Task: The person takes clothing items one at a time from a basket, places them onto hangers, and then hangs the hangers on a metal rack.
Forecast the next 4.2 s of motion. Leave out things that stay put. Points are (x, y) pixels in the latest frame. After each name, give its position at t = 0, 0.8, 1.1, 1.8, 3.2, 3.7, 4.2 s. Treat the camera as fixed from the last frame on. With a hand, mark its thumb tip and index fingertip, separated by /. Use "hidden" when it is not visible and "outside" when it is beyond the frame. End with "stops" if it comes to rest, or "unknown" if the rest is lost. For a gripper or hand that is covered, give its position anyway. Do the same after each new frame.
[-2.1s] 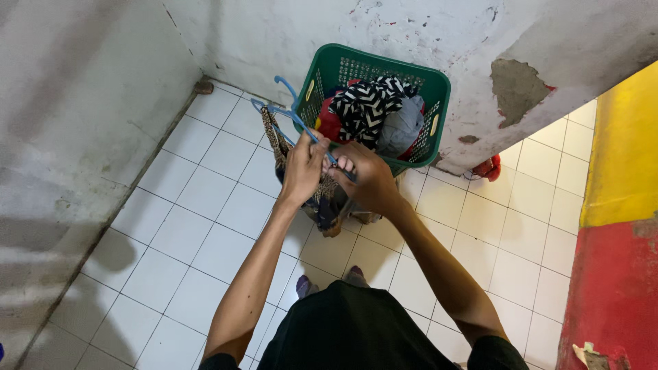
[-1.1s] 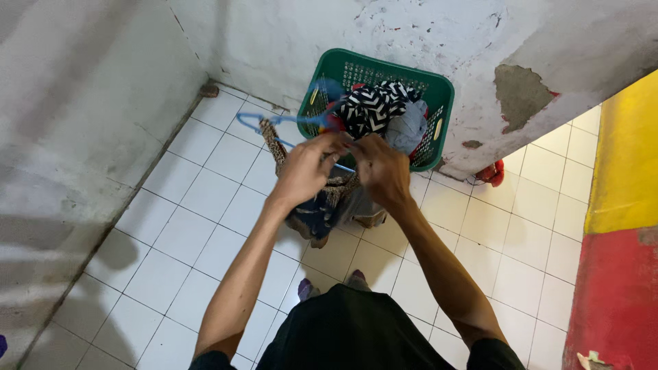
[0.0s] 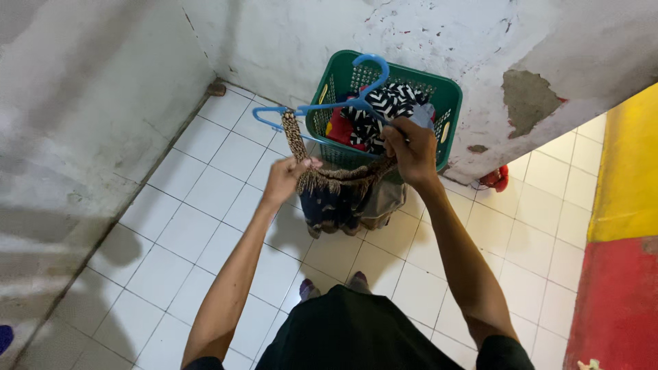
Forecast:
blue plastic hanger: (355, 105) (305, 143) (251, 167) (106, 213) outside outside outside
dark dress with brown patterned trim: (334, 197) (311, 205) (298, 228) (209, 283) outside outside outside
left hand: (311, 164)/(316, 165) (291, 179)/(293, 166) (267, 181)/(267, 166) (140, 219)/(131, 201) outside outside outside
right hand: (387, 128)/(385, 138) (326, 173)/(319, 170) (284, 192)/(278, 192) (200, 254)/(164, 242) outside outside outside

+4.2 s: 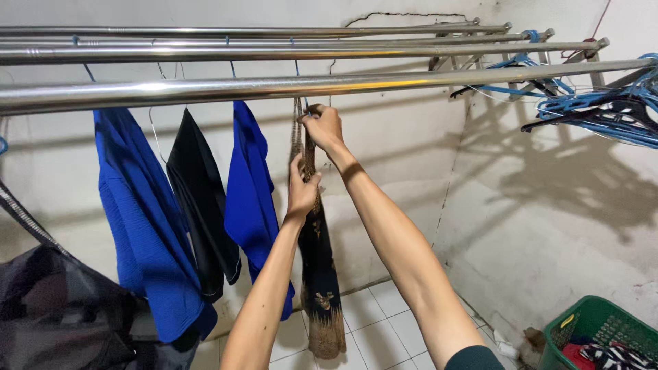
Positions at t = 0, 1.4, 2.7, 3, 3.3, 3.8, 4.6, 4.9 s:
dark dress with brown patterned trim: (319, 257) outside stops
black plastic hanger: (612, 108) (612, 108) (612, 108) (612, 108) (612, 108) (612, 108) outside outside
left hand: (319, 174)/(301, 153) outside outside outside outside outside outside outside
right hand: (302, 118)/(306, 112) outside outside outside outside outside outside outside

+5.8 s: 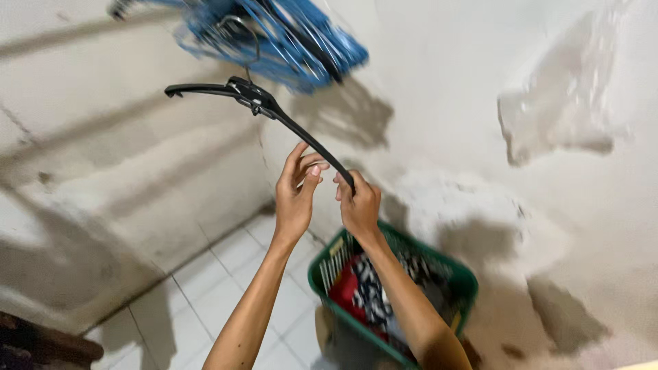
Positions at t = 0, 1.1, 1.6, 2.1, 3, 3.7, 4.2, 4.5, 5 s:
black and white zigzag top: (378, 291) (378, 291) (407, 210) (403, 194) (395, 144) (342, 233) outside outside outside
black plastic hanger: (254, 98) (441, 264) (442, 274) (426, 269) hidden hidden hidden hidden hidden
left hand: (318, 167)/(307, 142) (429, 311)/(426, 305) (392, 281)/(396, 264) (393, 252)/(394, 252) (383, 205)/(390, 203) (373, 228)/(375, 220) (358, 284)/(359, 278) (330, 293)/(329, 289) (322, 307)/(322, 297)
right hand: (341, 174)/(337, 181) (428, 293)/(433, 292) (433, 301)/(430, 300) (399, 288)/(408, 291) (424, 220)/(419, 223) (404, 248)/(391, 246) (376, 302)/(378, 297) (409, 318)/(402, 308) (402, 327)/(400, 307)

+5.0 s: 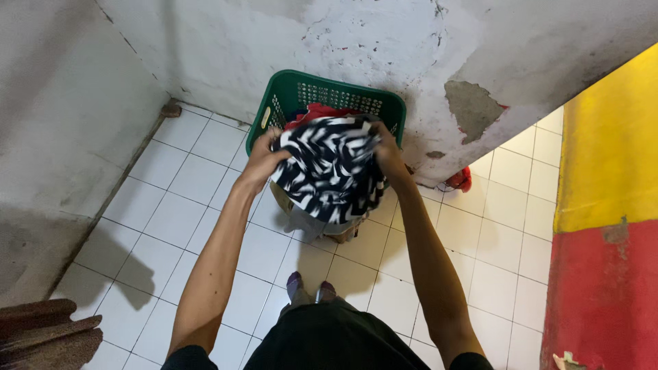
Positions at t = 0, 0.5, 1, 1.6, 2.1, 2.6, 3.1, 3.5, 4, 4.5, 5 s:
black and white zigzag top: (329, 168) (305, 188) (323, 174) (296, 175) (299, 176) (323, 190) (338, 187) (313, 187) (304, 195) (314, 191) (318, 191)
left hand: (290, 156)/(287, 147) (318, 161)/(316, 125) (292, 146)/(294, 149) (299, 134)/(303, 137) (291, 128)/(298, 132) (319, 159)/(320, 136) (312, 193)/(321, 179) (269, 134)/(276, 134) (261, 127)/(268, 124) (265, 127)/(273, 121) (282, 136)/(284, 131)
right hand: (369, 143)/(362, 128) (325, 162)/(323, 163) (364, 148)/(362, 143) (316, 180)/(324, 152) (296, 189)/(311, 166) (347, 145)/(335, 146) (362, 144)/(352, 145) (354, 182)/(354, 175) (357, 171)/(356, 168) (351, 175)/(363, 172) (369, 158)/(369, 161)

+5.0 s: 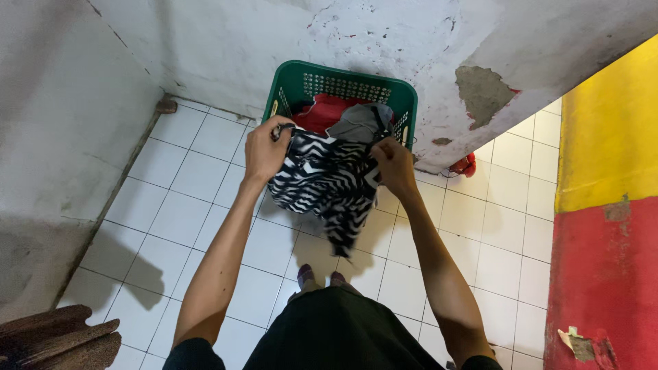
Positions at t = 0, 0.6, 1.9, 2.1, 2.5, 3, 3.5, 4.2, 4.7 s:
black and white zigzag top: (326, 183) (311, 182) (340, 152) (337, 153) (316, 171) (270, 201) (270, 202) (290, 198) (283, 208)
black plastic hanger: (381, 125) (381, 125) (399, 93) (411, 73) (386, 97) (330, 157) (328, 180) (341, 196) (332, 193)
left hand: (288, 128)/(290, 124) (304, 136)/(305, 134) (332, 112)/(332, 109) (331, 112)/(331, 109) (307, 131)/(308, 128) (276, 156)/(279, 151) (272, 153)/(276, 148) stops
right hand: (375, 148)/(375, 151) (357, 175)/(357, 180) (372, 140)/(380, 133) (374, 133)/(389, 112) (368, 122)/(361, 123) (318, 164)/(320, 163) (320, 186)/(318, 184) (329, 192)/(330, 186) (328, 198)/(330, 190)

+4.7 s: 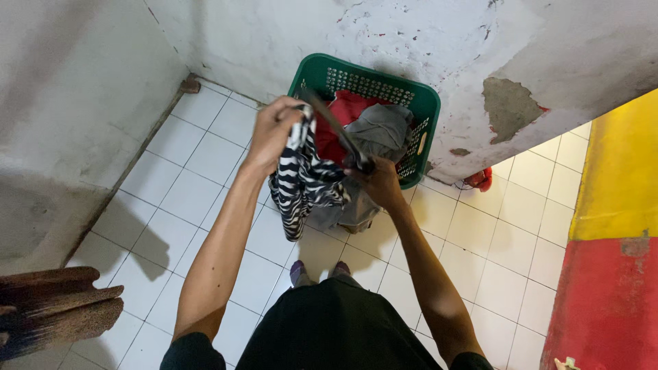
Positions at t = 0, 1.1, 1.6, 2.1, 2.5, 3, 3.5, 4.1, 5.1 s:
black and white zigzag top: (303, 175) (321, 180) (335, 189) (338, 191) (337, 194) (330, 185) (326, 183) (315, 183) (317, 182)
black plastic hanger: (358, 159) (355, 163) (353, 155) (361, 154) (353, 158) (346, 149) (323, 145) (302, 133) (308, 137)
left hand: (300, 114)/(306, 111) (287, 134)/(291, 131) (302, 149)/(299, 131) (268, 148)/(273, 131) (318, 161)/(320, 146) (321, 149)/(325, 142) (315, 146)/(316, 140) (284, 132)/(283, 131) (287, 135)/(290, 130)
right hand: (348, 173)/(350, 166) (376, 176)/(379, 165) (358, 163)/(369, 162) (371, 166)/(379, 167) (363, 166)/(371, 165) (372, 169)/(378, 159) (376, 167)/(379, 157) (382, 175)/(384, 159) (370, 183)/(380, 166)

